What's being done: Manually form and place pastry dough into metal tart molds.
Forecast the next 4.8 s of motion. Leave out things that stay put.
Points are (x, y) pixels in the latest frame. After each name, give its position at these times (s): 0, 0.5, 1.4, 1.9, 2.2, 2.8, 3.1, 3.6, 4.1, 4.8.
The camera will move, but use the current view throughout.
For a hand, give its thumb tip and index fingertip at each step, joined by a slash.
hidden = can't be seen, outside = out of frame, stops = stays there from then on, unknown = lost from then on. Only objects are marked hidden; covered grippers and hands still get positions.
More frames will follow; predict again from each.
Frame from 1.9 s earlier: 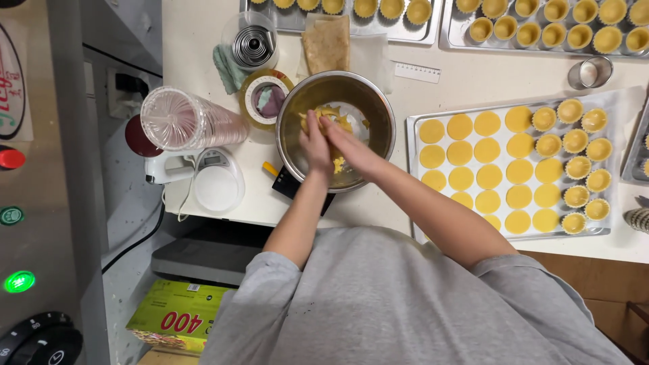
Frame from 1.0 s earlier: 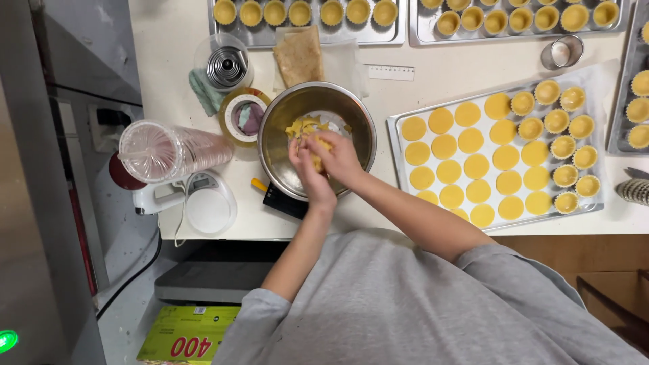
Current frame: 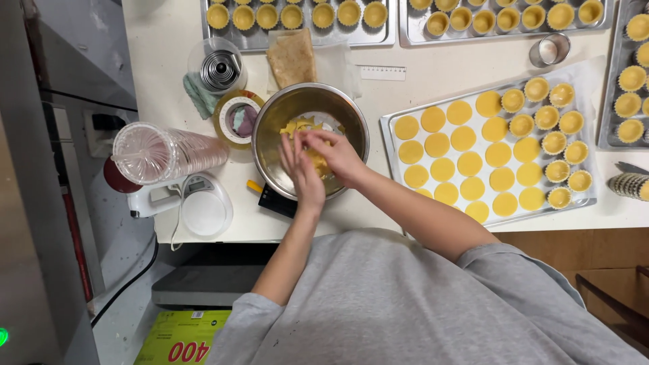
yellow pastry dough lump: (316, 159) (333, 156) (336, 145) (327, 135) (319, 134) (323, 137) (321, 149) (331, 145) (323, 147) (325, 150)
left hand: (299, 154)/(295, 135) (350, 155)/(328, 129) (339, 149)/(326, 118) (311, 121)/(306, 119) (312, 120)/(300, 113) (327, 133)/(316, 126) (329, 132)/(324, 139) (317, 137)/(310, 118) (322, 133)/(325, 133) (329, 152)/(310, 118)
right hand: (310, 138)/(301, 136) (352, 115)/(314, 125) (338, 118)/(323, 125) (335, 123)/(343, 107) (318, 114)/(331, 112) (333, 122)/(333, 120) (348, 124)/(326, 128) (320, 134)/(313, 138) (340, 130)/(311, 133) (322, 126)/(311, 134)

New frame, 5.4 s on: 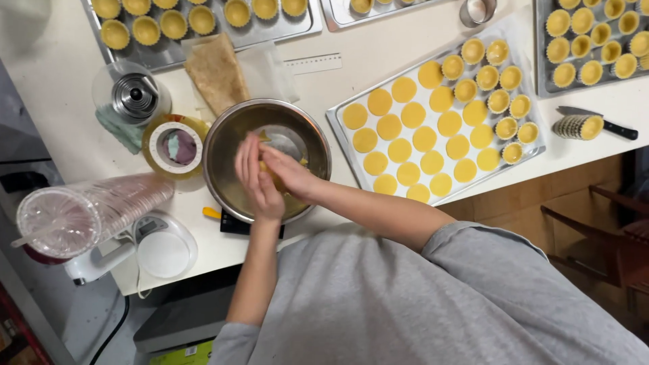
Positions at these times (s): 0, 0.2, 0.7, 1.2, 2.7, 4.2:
yellow pastry dough lump: (270, 170) (276, 168) (287, 153) (288, 151) (276, 178) (280, 146)
left hand: (261, 168)/(259, 146) (223, 155)/(238, 138) (280, 176)/(277, 160) (288, 185)/(291, 169) (273, 171)/(251, 154) (235, 175)/(229, 161)
right hand: (268, 151)/(250, 147) (259, 176)/(262, 172) (273, 154)/(275, 149) (275, 141)/(279, 141) (268, 160)/(263, 163) (280, 149)/(273, 130)

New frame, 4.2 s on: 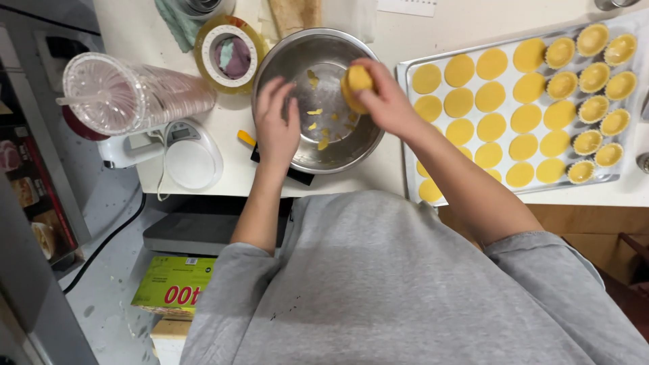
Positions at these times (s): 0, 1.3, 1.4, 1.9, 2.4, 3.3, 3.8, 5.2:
yellow pastry dough lump: (356, 87) (327, 123) (329, 135) (318, 123) (306, 121) (345, 135) (356, 120) (362, 139)
stainless steel mixing bowl: (319, 100) (335, 98) (336, 101) (337, 100) (336, 101) (336, 101) (339, 99) (341, 105)
left hand: (297, 104)/(295, 87) (275, 106)/(262, 90) (275, 105)/(262, 89) (277, 107)/(266, 91) (278, 105)/(266, 90) (279, 105)/(268, 89) (279, 106)/(268, 90) (284, 106)/(274, 90)
right hand: (356, 91)/(355, 66) (336, 124)/(317, 113) (343, 136)/(322, 127) (332, 132)/(310, 121) (315, 127)/(296, 119) (352, 135)/(339, 131) (363, 121)/(343, 115) (373, 138)/(360, 130)

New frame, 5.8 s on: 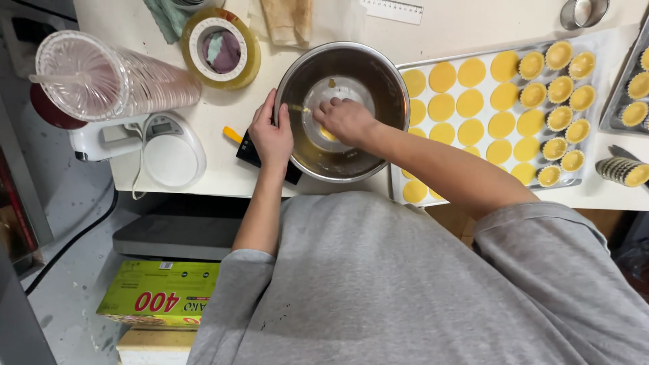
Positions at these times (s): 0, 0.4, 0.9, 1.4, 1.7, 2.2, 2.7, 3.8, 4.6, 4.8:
yellow pastry dough lump: (329, 129) (326, 93) (325, 118) (330, 121) (334, 88) (339, 98) (333, 99) (370, 113) (318, 134) (329, 124)
left hand: (283, 105)/(273, 89) (284, 107)/(275, 90) (286, 109)/(277, 94) (296, 116)/(290, 99) (308, 99)/(309, 99) (326, 117)/(324, 109) (327, 127)/(325, 124) (311, 107)/(309, 96) (311, 112)/(320, 112) (312, 120)/(304, 102)
right hand: (334, 127)/(317, 111) (338, 105)/(331, 85) (338, 123)/(319, 103) (340, 128)/(320, 112) (343, 100)/(331, 74) (339, 112)/(336, 85) (342, 108)/(332, 89) (353, 116)/(355, 98) (317, 115)/(320, 84) (313, 125)/(312, 112)

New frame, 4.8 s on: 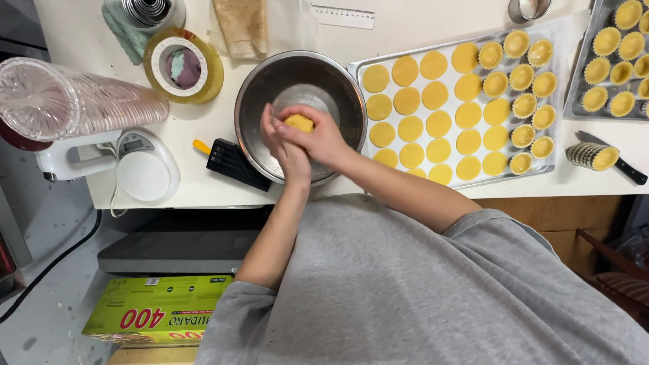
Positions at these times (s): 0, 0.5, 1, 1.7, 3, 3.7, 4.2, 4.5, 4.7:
yellow pastry dough lump: (298, 126) (281, 136) (321, 148) (327, 138) (384, 122) (388, 128) (353, 133) (337, 140) (329, 145)
left hand: (281, 123)/(274, 106) (255, 124)/(277, 100) (308, 130)/(320, 130) (334, 136)/(328, 121) (288, 117)/(283, 115) (315, 120)/(320, 118) (338, 137)/(334, 133) (325, 143)/(306, 125) (317, 143)/(307, 120)
right hand: (281, 127)/(280, 115) (279, 159)/(275, 112) (317, 132)/(311, 113) (337, 137)/(334, 105) (385, 98)/(378, 104) (390, 103)/(382, 107) (358, 101)/(340, 115) (331, 110)/(315, 125) (324, 110)/(305, 132)

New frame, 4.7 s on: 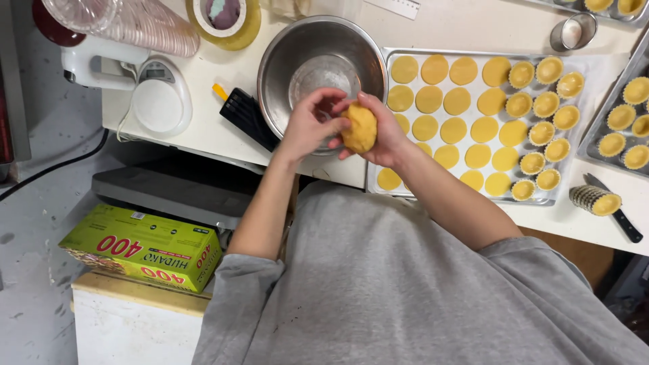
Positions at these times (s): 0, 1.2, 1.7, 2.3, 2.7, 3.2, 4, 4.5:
yellow pastry dough lump: (358, 128) (403, 132) (406, 128) (401, 132) (376, 130) (371, 135) (364, 121) (349, 129)
left hand: (347, 123)/(343, 98) (317, 98)/(312, 98) (317, 90)/(317, 83) (330, 88)/(329, 85) (371, 131)/(366, 116) (376, 138)/(364, 99) (334, 112)/(338, 74) (350, 107)/(354, 115)
right hand: (364, 92)/(339, 109) (416, 100)/(392, 109) (419, 100)/(397, 108) (412, 99)/(388, 107) (385, 100)/(360, 106) (371, 102)/(356, 118) (362, 111)/(355, 105) (384, 91)/(349, 74)

